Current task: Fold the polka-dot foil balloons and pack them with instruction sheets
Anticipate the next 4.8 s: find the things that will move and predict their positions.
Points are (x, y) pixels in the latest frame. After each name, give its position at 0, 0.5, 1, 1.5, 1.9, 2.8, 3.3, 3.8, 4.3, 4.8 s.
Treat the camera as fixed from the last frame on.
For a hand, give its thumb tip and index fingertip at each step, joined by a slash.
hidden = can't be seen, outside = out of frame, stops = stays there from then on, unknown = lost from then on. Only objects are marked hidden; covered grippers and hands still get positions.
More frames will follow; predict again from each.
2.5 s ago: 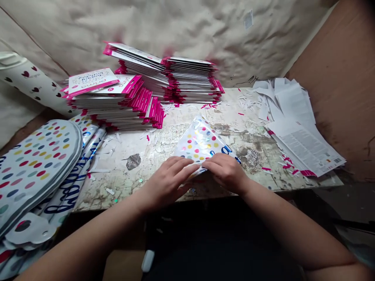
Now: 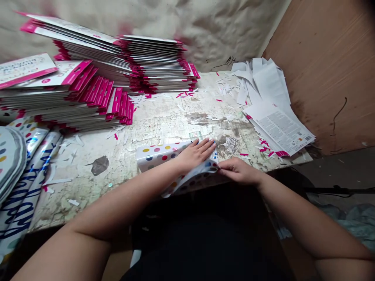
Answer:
polka-dot foil balloon: (178, 166) (177, 168) (186, 181) (181, 167) (179, 167) (181, 163) (185, 163) (196, 171) (197, 172) (193, 155)
left hand: (209, 161)/(214, 147) (157, 170)/(159, 151) (186, 174)/(193, 156) (198, 173)/(203, 155) (197, 170)/(201, 152) (200, 190)/(201, 169) (200, 194)/(200, 170) (190, 180)/(197, 165) (181, 185)/(188, 181) (190, 155)/(183, 164)
right hand: (218, 175)/(214, 178) (210, 163)/(211, 163) (221, 184)/(214, 186) (215, 159)/(214, 162) (215, 160)/(216, 159) (221, 146)/(221, 147) (218, 165)/(217, 146) (219, 181)/(223, 158) (211, 179)/(204, 177) (200, 156)/(202, 140)

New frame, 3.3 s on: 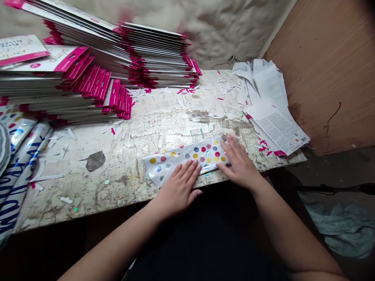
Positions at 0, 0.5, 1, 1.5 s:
polka-dot foil balloon: (186, 160) (197, 168) (199, 169) (194, 152)
left hand: (201, 191)/(201, 167) (191, 177)/(198, 162) (183, 181)/(190, 178) (191, 151)/(184, 161)
right hand: (219, 162)/(219, 144) (221, 178)/(227, 155) (212, 175)/(205, 173) (202, 152)/(204, 137)

